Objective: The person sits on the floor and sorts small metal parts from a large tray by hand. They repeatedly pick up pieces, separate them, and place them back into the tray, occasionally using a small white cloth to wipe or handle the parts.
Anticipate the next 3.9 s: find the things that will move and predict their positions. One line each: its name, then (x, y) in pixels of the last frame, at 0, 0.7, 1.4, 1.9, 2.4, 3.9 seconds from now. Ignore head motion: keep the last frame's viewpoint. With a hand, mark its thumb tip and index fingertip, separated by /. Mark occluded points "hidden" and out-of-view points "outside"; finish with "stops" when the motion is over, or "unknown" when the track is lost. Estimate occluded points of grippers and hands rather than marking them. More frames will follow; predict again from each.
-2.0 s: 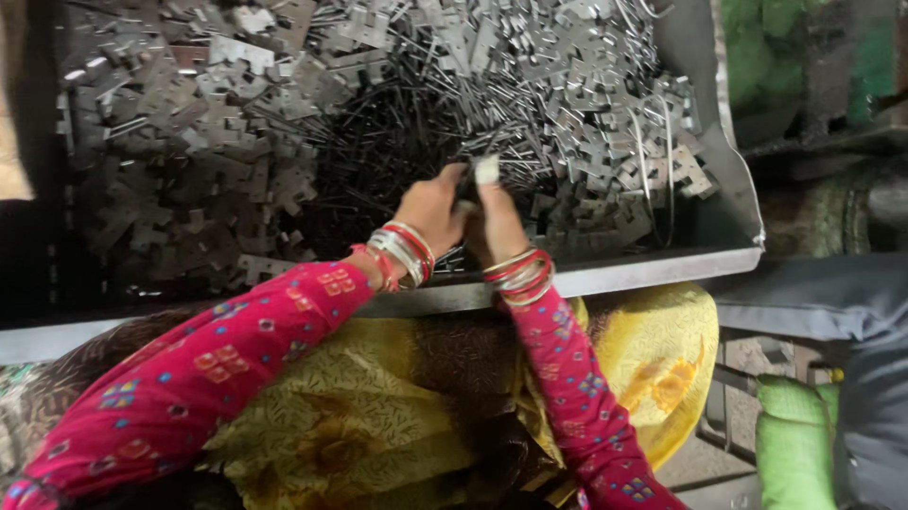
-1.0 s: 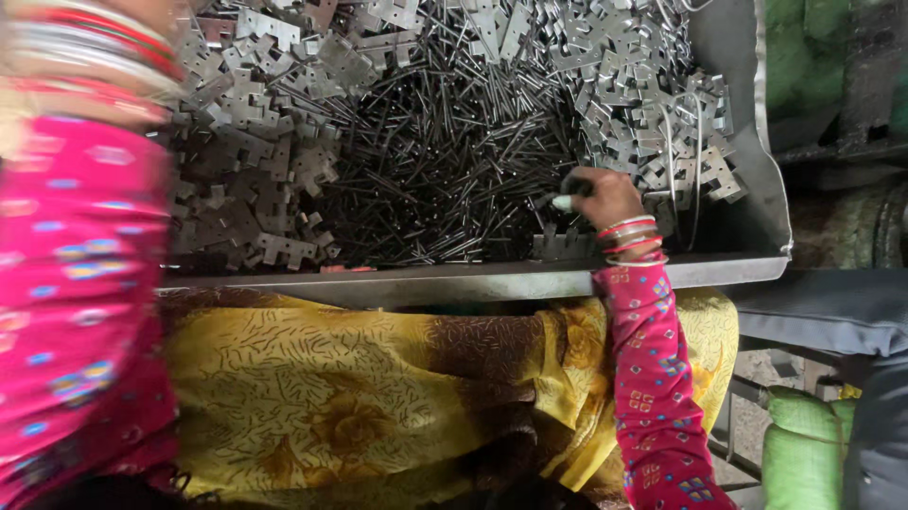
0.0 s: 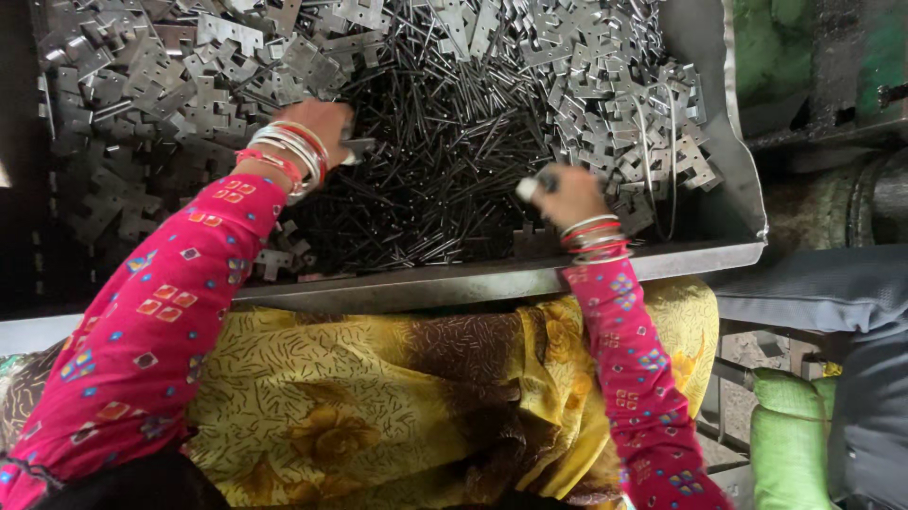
small stack of metal hinge plates: (355, 146) (423, 107) (379, 39) hidden hidden hidden
notched metal hinge plates: (550, 181) (612, 164) hidden hidden hidden hidden
notched metal hinge plates: hidden hidden hidden hidden (510, 181) (537, 182)
left hand: (351, 156)/(339, 132) (417, 112)/(408, 100) (350, 58)/(346, 39) unknown
right hand: (534, 188)/(544, 175) (650, 126)/(621, 134) (507, 207)/(513, 194) (516, 223)/(520, 203) (526, 172)/(528, 164) (549, 160)/(536, 156)

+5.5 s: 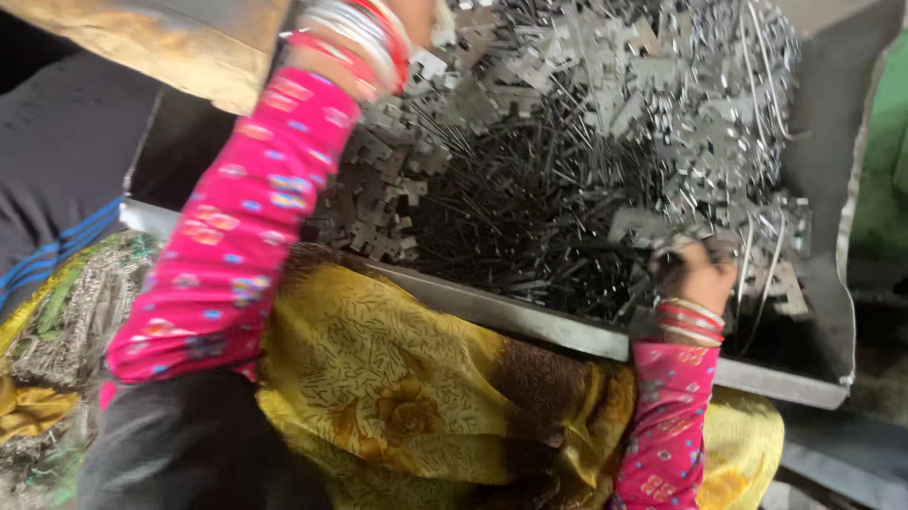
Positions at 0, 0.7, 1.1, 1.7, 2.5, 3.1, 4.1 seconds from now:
U-shaped metal wire rake: (762, 265) (762, 265) (762, 265) (762, 265) (762, 265) (769, 257) (819, 254)
small stack of metal hinge plates: hidden hidden (492, 110) (545, 183) (572, 224) (569, 179) hidden
left hand: (438, 63)/(432, 60) (445, 188)/(443, 184) (487, 146)/(486, 135) (531, 171)/(540, 163) (570, 246)/(574, 210) (547, 192)/(561, 176) unknown
right hand: (684, 238)/(687, 231) (650, 242)/(641, 236) (552, 260)/(569, 249) (556, 252)/(567, 238) (603, 222)/(586, 211) (732, 278)/(779, 274) (817, 275)/(844, 279)

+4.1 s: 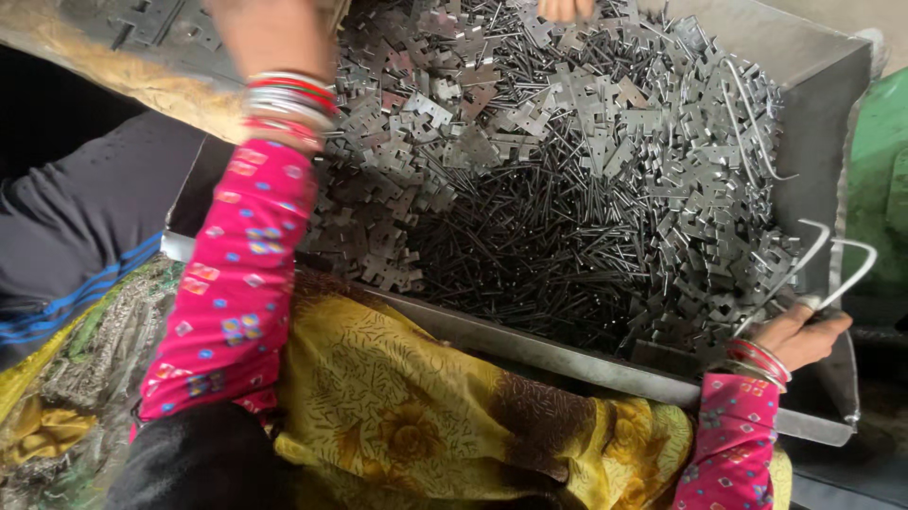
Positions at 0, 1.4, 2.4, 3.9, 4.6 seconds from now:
U-shaped metal wire rake: (809, 283) (524, 277) (465, 205) hidden (503, 238)
right hand: (809, 304)/(835, 307) (561, 263)/(546, 249) (498, 240)/(500, 187) (417, 253)/(382, 211) (540, 275)/(519, 211)

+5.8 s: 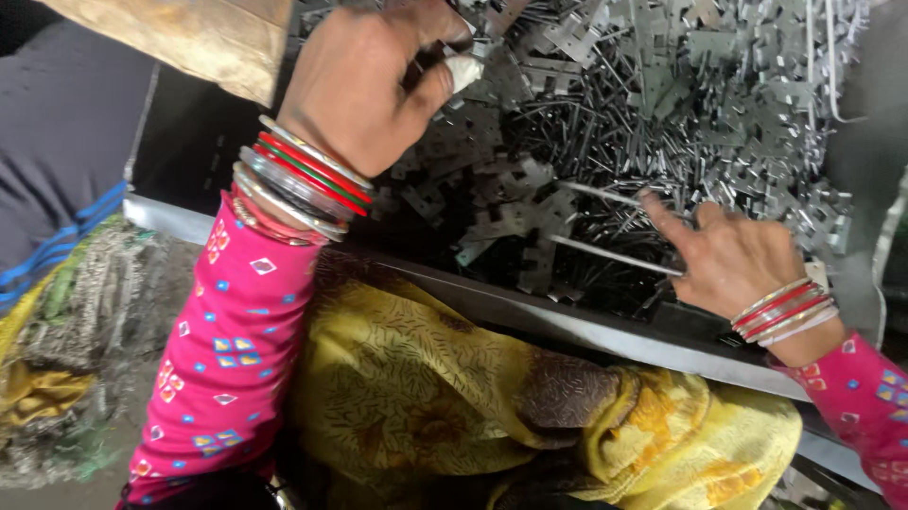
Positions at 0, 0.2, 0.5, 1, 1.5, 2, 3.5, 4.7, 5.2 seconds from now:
U-shaped metal wire rake: (624, 231) (629, 232) (467, 179) (425, 207) (421, 155) (425, 116) (575, 277) (614, 215) (829, 261)
left hand: (443, 74)/(452, 37) (454, 77)/(455, 42) (423, 19)/(406, 7) (425, 11)/outside outside outside (445, 102)/(457, 73) (592, 264)/(623, 206) (824, 266)/(893, 239)
right hand: (684, 269)/(640, 193) (681, 282)/(662, 197) (513, 224)/(499, 152) (470, 218)/(422, 159) (456, 183)/(424, 114) (462, 125)/(431, 76) (653, 325)/(631, 255) (835, 344)/(839, 342) (894, 380)/(878, 366)

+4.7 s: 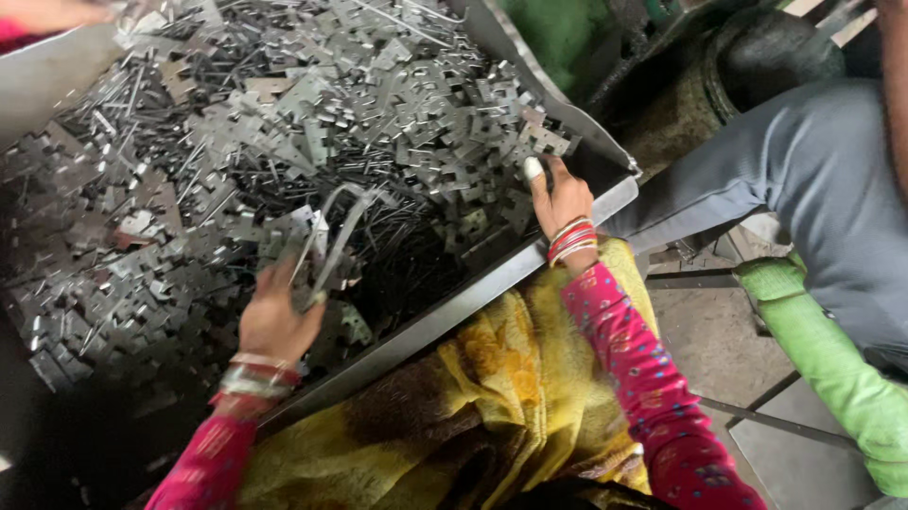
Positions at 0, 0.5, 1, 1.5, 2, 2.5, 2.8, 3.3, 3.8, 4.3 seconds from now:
U-shaped metal wire rake: (331, 244) (508, 111) (357, 238) (529, 174) (406, 215) (479, 157) (494, 152) stops
notched metal hinge plates: hidden hidden hidden hidden hidden hidden hidden hidden (388, 206) (342, 175)
left hand: (323, 298)/(295, 249) (479, 131)/(485, 76) (327, 281)/(331, 224) (486, 201)/(519, 169) (343, 248)/(366, 198) (456, 185)/(430, 146) (285, 286)/(273, 267) (322, 301)/(302, 291) (327, 296)/(307, 276) (285, 252)/(290, 245)
right hand: (536, 167)/(548, 158) (585, 151)/(582, 147) (570, 160)/(570, 159) (588, 159)/(586, 153) (574, 159)/(571, 158) (574, 158)/(570, 157) (511, 186)/(518, 175) (380, 243)/(361, 237) (375, 170)/(375, 164) (317, 178)/(321, 155)

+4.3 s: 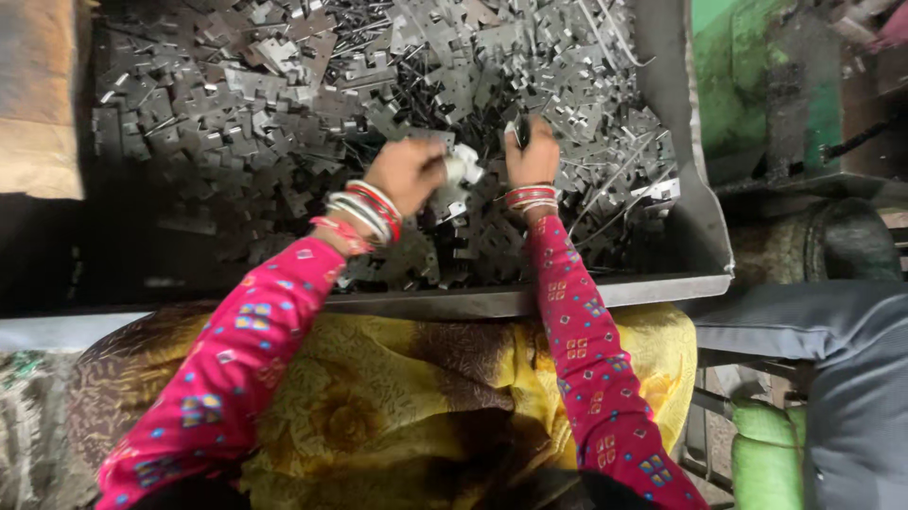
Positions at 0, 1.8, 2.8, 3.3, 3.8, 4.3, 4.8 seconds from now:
small stack of metal hinge plates: hidden hidden hidden (436, 154) (460, 182) (468, 199) hidden
notched metal hinge plates: hidden hidden hidden (524, 195) (547, 161) hidden hidden
left hand: (457, 167)/(455, 164) (194, 36)/(173, 42) (438, 203)/(432, 175) (431, 158)/(417, 147) (453, 146)/(455, 139) (472, 205)/(451, 174) (164, 21)/(144, 15)
right hand: (498, 121)/(517, 104) (463, 223)/(479, 188) (499, 209)/(486, 183) (536, 164)/(530, 161) (530, 161)/(532, 155) (497, 181)/(464, 183) (479, 210)/(497, 186)

